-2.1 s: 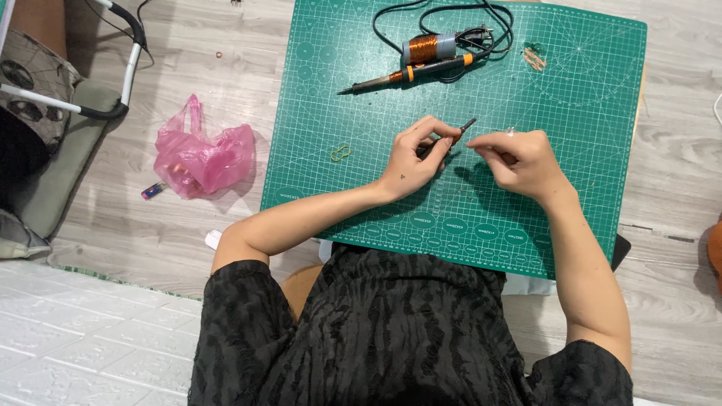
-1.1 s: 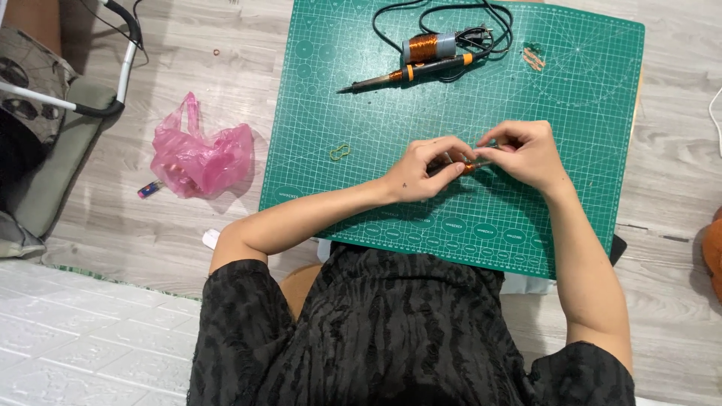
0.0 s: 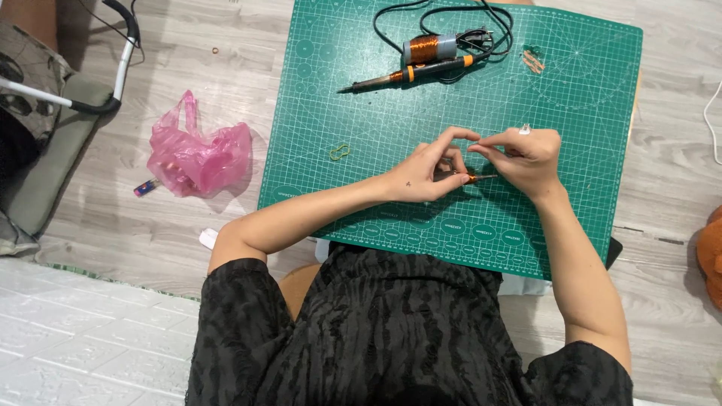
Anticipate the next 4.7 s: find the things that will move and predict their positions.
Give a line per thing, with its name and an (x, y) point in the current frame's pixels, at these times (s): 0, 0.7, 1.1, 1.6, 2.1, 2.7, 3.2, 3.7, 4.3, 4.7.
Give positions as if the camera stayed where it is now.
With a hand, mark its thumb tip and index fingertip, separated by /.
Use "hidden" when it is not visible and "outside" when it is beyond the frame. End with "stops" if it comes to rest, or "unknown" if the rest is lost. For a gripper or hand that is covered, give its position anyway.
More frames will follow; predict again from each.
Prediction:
copper-wound motor armature: (449, 176) (450, 174) (451, 173) (451, 173) (451, 173) (444, 156) (444, 163) (450, 186) (449, 197) (450, 197)
left hand: (463, 175)/(477, 137) (465, 173)/(475, 167) (468, 174)/(472, 170) (467, 174)/(469, 171) (467, 171)/(470, 168) (454, 144)/(468, 145) (456, 151)/(467, 134) (464, 184)/(477, 148) (463, 196)/(475, 163) (464, 198)/(474, 159)
right hand: (474, 140)/(480, 144) (483, 136)/(487, 141) (483, 139)/(487, 142) (482, 140)/(483, 143) (486, 138)/(487, 142) (492, 140)/(488, 143) (482, 155)/(474, 154) (479, 143)/(501, 151) (474, 142)/(501, 147) (477, 142)/(506, 149)

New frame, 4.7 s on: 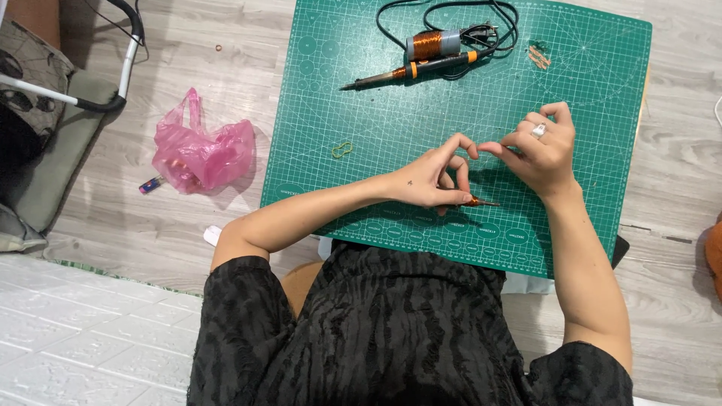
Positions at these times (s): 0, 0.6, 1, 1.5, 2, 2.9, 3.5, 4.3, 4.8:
copper-wound motor armature: (451, 195) (451, 196) (449, 173) (444, 155) (444, 150) (447, 174) (447, 178) (451, 178) (443, 166)
left hand: (465, 196)/(475, 157) (465, 197)/(475, 185) (468, 168)/(473, 165) (451, 135)/(463, 137) (445, 131)/(456, 131) (467, 172)/(471, 169) (468, 179)/(473, 144) (472, 185)/(475, 159) (468, 160)/(470, 159)
right hand: (478, 139)/(508, 146) (477, 141)/(509, 147) (492, 136)/(520, 145) (497, 142)/(511, 158) (491, 144)/(474, 143) (472, 151)/(493, 151) (470, 145)/(489, 149) (475, 147)/(501, 150) (484, 148)/(510, 157)

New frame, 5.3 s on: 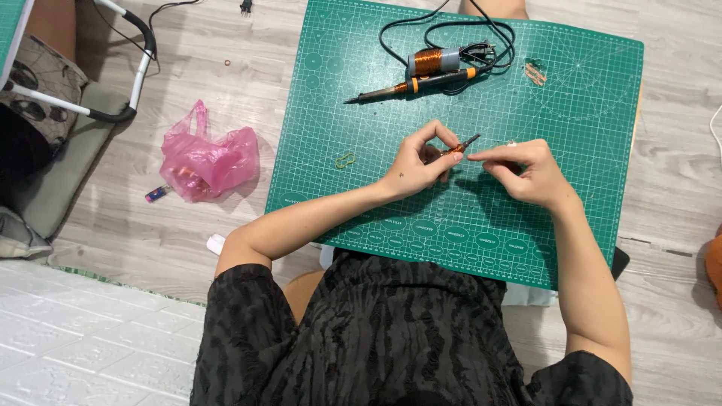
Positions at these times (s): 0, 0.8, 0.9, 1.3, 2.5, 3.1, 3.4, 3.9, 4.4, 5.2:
copper-wound motor armature: (440, 159) (448, 184) (448, 182) (447, 180) (437, 165) (438, 161) (431, 165) (428, 157) (424, 153) (424, 152)
left hand: (457, 153)/(455, 146) (471, 185)/(470, 177) (470, 181)/(466, 175) (470, 180)/(464, 172) (456, 145)/(459, 143) (456, 137)/(462, 144) (445, 131)/(453, 141) (434, 122)/(444, 124) (426, 118)/(434, 120) (421, 114)/(429, 118)
right hand: (488, 161)/(473, 159) (479, 168)/(473, 159) (476, 166)/(472, 157) (475, 163)/(473, 155) (486, 147)/(486, 147) (482, 167)/(470, 171) (487, 153)/(479, 148) (463, 147)/(466, 144) (451, 166)/(456, 170) (488, 157)/(516, 180)

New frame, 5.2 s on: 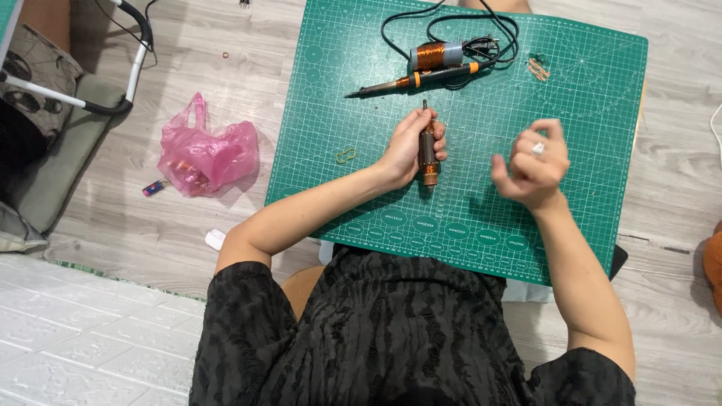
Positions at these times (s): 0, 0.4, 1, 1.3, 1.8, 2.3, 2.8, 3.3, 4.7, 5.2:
right hand: (493, 154)/(521, 177) (472, 150)/(487, 151) (445, 185)/(449, 187) (481, 169)/(470, 168) (504, 126)/(507, 127) (457, 170)/(460, 167) (449, 176)/(458, 181) (485, 147)/(481, 155) (452, 164)/(454, 167) (442, 191)/(441, 197)

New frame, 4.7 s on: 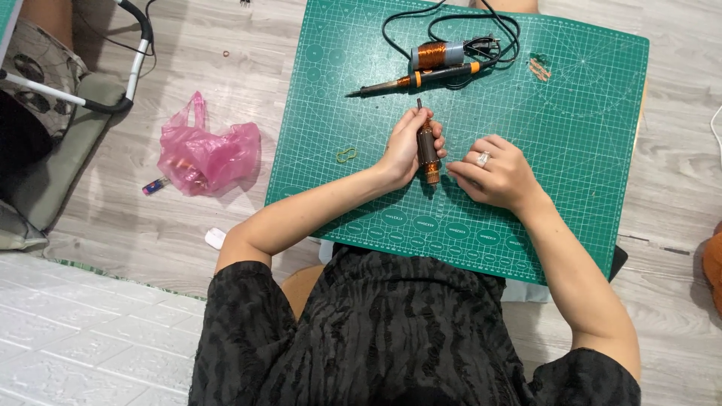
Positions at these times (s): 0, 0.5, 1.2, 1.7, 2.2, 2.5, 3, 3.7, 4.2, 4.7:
right hand: (452, 163)/(453, 167) (441, 190)/(440, 196) (524, 140)/(554, 146) (567, 107)/(576, 138) (563, 119)/(573, 129) (526, 119)/(533, 129) (452, 170)/(454, 172) (451, 166)/(452, 169) (443, 186)/(444, 189) (458, 169)/(452, 171)

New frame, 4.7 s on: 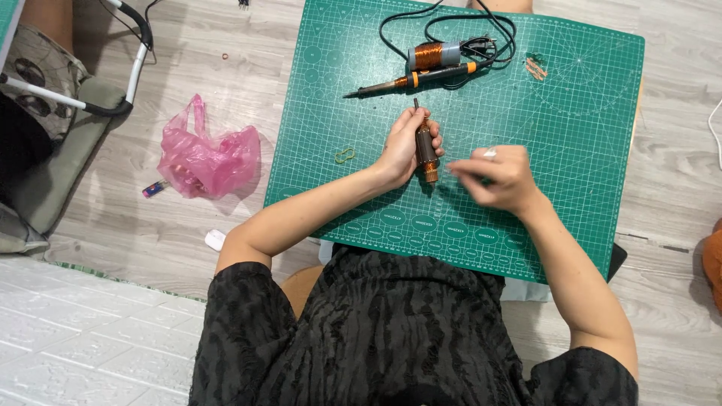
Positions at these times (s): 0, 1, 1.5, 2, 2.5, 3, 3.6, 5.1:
copper-wound motor armature: (424, 145) (431, 148) (434, 150) (442, 157) (444, 163) (451, 177) (455, 179) (448, 156)
left hand: (417, 109)/(425, 113) (434, 113)/(442, 118) (449, 115)/(453, 122) (466, 142)/(467, 139) (467, 147)/(469, 144) (471, 188)/(478, 172) (475, 195)/(476, 138) (474, 161)/(467, 149)
right hand: (456, 168)/(450, 171) (580, 109)/(583, 108) (578, 146)/(555, 111) (479, 155)/(477, 151) (474, 157)/(471, 159) (479, 157)/(480, 157) (475, 154)/(477, 151) (501, 154)/(488, 157)

